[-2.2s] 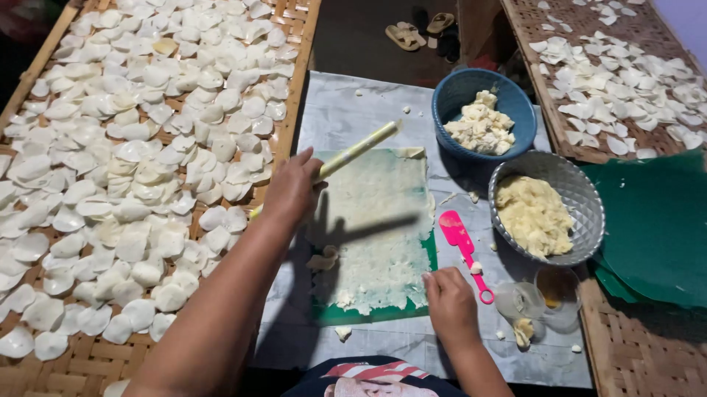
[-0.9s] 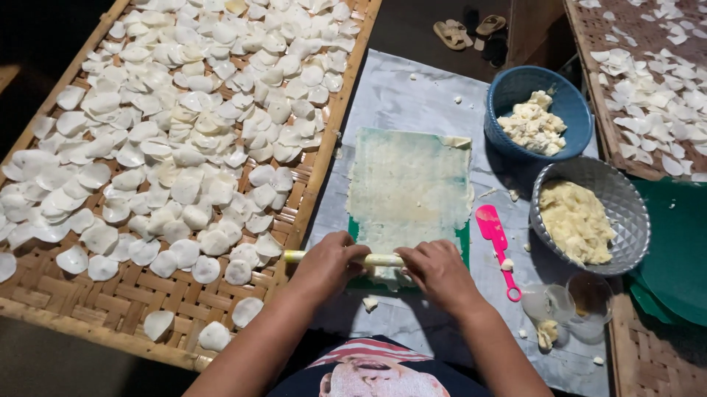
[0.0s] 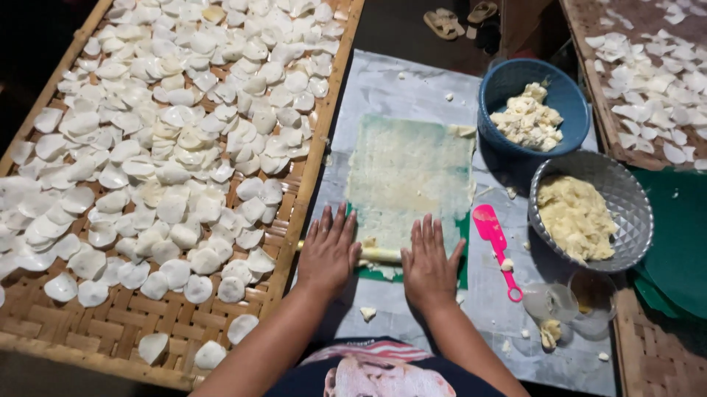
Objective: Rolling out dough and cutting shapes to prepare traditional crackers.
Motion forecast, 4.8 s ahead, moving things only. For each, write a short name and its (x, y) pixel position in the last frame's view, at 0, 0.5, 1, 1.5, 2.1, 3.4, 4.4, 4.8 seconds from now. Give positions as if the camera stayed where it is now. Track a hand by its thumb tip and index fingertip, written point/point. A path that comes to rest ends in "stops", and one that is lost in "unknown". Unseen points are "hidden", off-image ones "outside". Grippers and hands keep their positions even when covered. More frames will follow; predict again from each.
pale yellow rolling pin: (373, 254) (375, 255) (389, 259) (382, 271) (382, 273) (383, 247) (382, 266) (384, 252)
left hand: (360, 242)/(352, 211) (364, 254)/(359, 221) (375, 255)/(368, 224) (356, 247)/(345, 213) (353, 254)/(340, 223) (360, 235)/(342, 208) (355, 268)/(346, 236) (345, 260)/(348, 231)
right hand: (404, 249)/(417, 220) (466, 229)/(476, 235) (475, 245)/(480, 251) (405, 255)/(415, 225) (403, 261)/(413, 228) (399, 238)/(409, 209) (401, 273)/(406, 240) (407, 269)/(401, 241)

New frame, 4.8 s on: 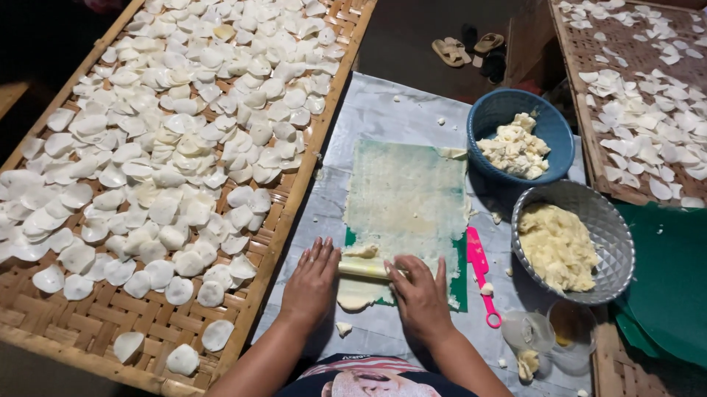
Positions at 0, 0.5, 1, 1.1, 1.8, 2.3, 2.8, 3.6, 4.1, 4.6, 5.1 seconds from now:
pale yellow rolling pin: (370, 270) (369, 237) (368, 245) (368, 244) (369, 239) (368, 245) (369, 250) (377, 228) (373, 231) (373, 235) (368, 252)
left hand: (332, 276)/(337, 248) (350, 209)/(333, 182) (344, 223)/(332, 197) (346, 219)/(332, 192) (343, 215)/(333, 188) (347, 219)/(335, 193) (346, 237)/(334, 207) (357, 192)/(352, 164) (355, 198)/(346, 173) (353, 217)/(344, 190) (350, 242)/(341, 214)
right hand: (392, 288)/(388, 260) (382, 213)/(393, 188) (383, 225)/(395, 198) (382, 220)/(395, 190) (391, 233)/(406, 206) (390, 237)/(407, 210) (390, 257)/(397, 229) (401, 213)/(405, 198) (396, 219)/(410, 193) (393, 233)/(408, 206) (391, 253)/(403, 224)

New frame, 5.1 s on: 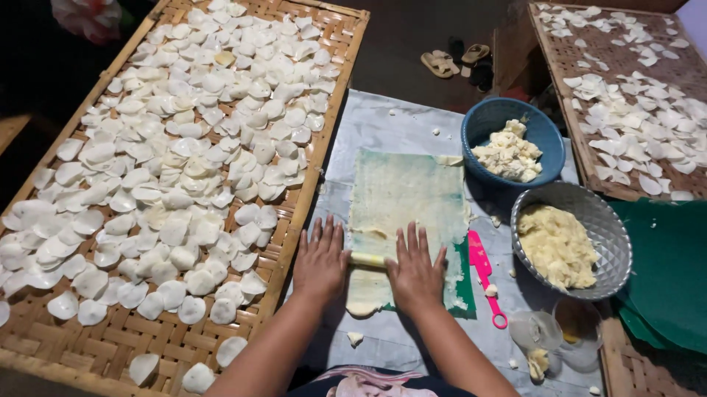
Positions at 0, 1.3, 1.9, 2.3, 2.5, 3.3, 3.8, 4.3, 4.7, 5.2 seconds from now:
pale yellow rolling pin: (368, 260) (365, 262) (371, 265) (382, 224) (384, 223) (377, 244) (371, 248) (374, 254) (369, 265) (371, 285)
left hand: (350, 250)/(339, 224) (350, 247)/(337, 220) (349, 271)/(345, 255) (360, 225)/(352, 220) (362, 210)/(355, 199) (363, 219)/(354, 190) (360, 232)/(351, 206) (368, 216)/(354, 189) (359, 248)/(353, 219) (355, 277)/(346, 246)
right hand: (390, 260)/(400, 231) (382, 250)/(392, 220) (396, 268)/(400, 261) (413, 243)/(410, 229) (409, 227)/(409, 220) (399, 227)/(410, 204) (397, 240)/(409, 215) (408, 225)/(421, 204) (402, 254)/(412, 228) (401, 285)/(415, 257)

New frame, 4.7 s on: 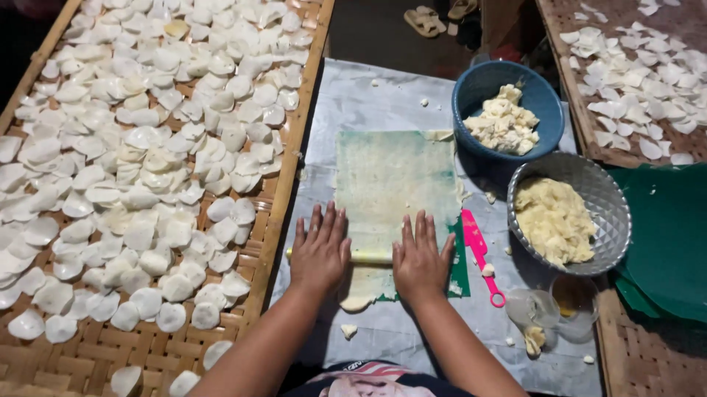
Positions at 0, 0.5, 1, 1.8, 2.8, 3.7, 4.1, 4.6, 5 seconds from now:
pale yellow rolling pin: (362, 256) (365, 277) (367, 275) (363, 288) (364, 301) (366, 317) (365, 339) (363, 370) (363, 390)
pink plastic spatula: (478, 248) (478, 248) (478, 248) (478, 248) (478, 248) (478, 248) (478, 248) (488, 254) (490, 273)
left hand: (351, 240)/(343, 209) (348, 269)/(336, 237) (350, 269)/(335, 237) (337, 256)/(315, 227) (349, 273)/(330, 241) (351, 314)/(336, 279) (342, 353)/(340, 318) (336, 365)/(338, 349) (346, 372)/(356, 347)
right hand: (396, 242)/(405, 215) (396, 274)/(409, 244) (391, 273)/(404, 241) (383, 258)/(394, 226) (398, 268)/(408, 240) (396, 306)/(407, 273) (439, 313)/(440, 292) (492, 275)/(505, 270) (494, 303)/(494, 285)

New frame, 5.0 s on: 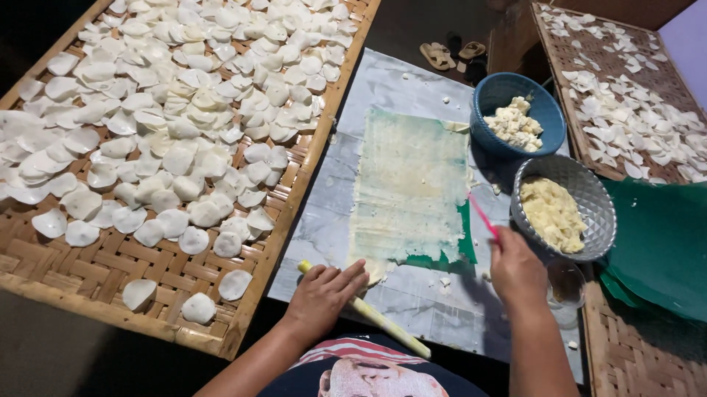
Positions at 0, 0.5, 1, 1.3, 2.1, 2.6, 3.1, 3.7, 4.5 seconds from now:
pale yellow rolling pin: (365, 309) (366, 308) (364, 307) (364, 306) (352, 298) (363, 272) (350, 269) (428, 247) (425, 235)
pink plastic spatula: (489, 224) (423, 272) (394, 261) (382, 249) (459, 233) (484, 237) (478, 259) (497, 223) (497, 223)
small piece of dough: (372, 271) (372, 271) (369, 278) (371, 265) (458, 230) (452, 233) stops
left hand: (350, 293)/(364, 269) (348, 291)/(362, 270) (353, 288)/(360, 270) (338, 288)/(353, 268) (329, 283)/(333, 277) (337, 271)/(346, 258) (322, 269)/(330, 260) (412, 231)/(416, 213) (419, 202)/(410, 171)
right hand: (490, 247)/(491, 235) (438, 279)/(443, 278) (414, 267)/(414, 265) (393, 267)/(395, 262) (457, 253)/(456, 240) (471, 256)/(474, 259) (464, 269)/(472, 274) (451, 250)/(455, 255) (453, 231)/(472, 207)

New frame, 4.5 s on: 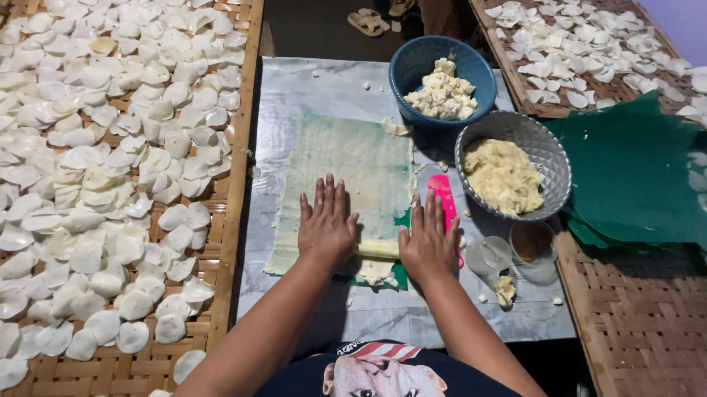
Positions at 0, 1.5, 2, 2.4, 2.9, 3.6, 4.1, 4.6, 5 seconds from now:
pale yellow rolling pin: (376, 248) (416, 263) (397, 261) (379, 271) (381, 244) (377, 255) (366, 263) (360, 242) (363, 218)
green mat with rolled dough sheet: (342, 196) (348, 198) (322, 210) stops
left hand: (356, 218)/(339, 186) (301, 182)/(288, 193) (284, 207)/(247, 205) (348, 240)/(343, 208) (365, 204)/(352, 173) (356, 229)/(342, 195) (323, 263)/(330, 238) (334, 236)/(320, 206) (337, 186)/(323, 161)
right hand: (404, 233)/(416, 202) (444, 302)/(445, 279) (436, 296)/(430, 269) (394, 286)/(411, 254) (406, 237)/(422, 210) (401, 253)/(417, 222) (406, 282)/(397, 259) (389, 233)/(403, 208) (387, 189)/(397, 164)

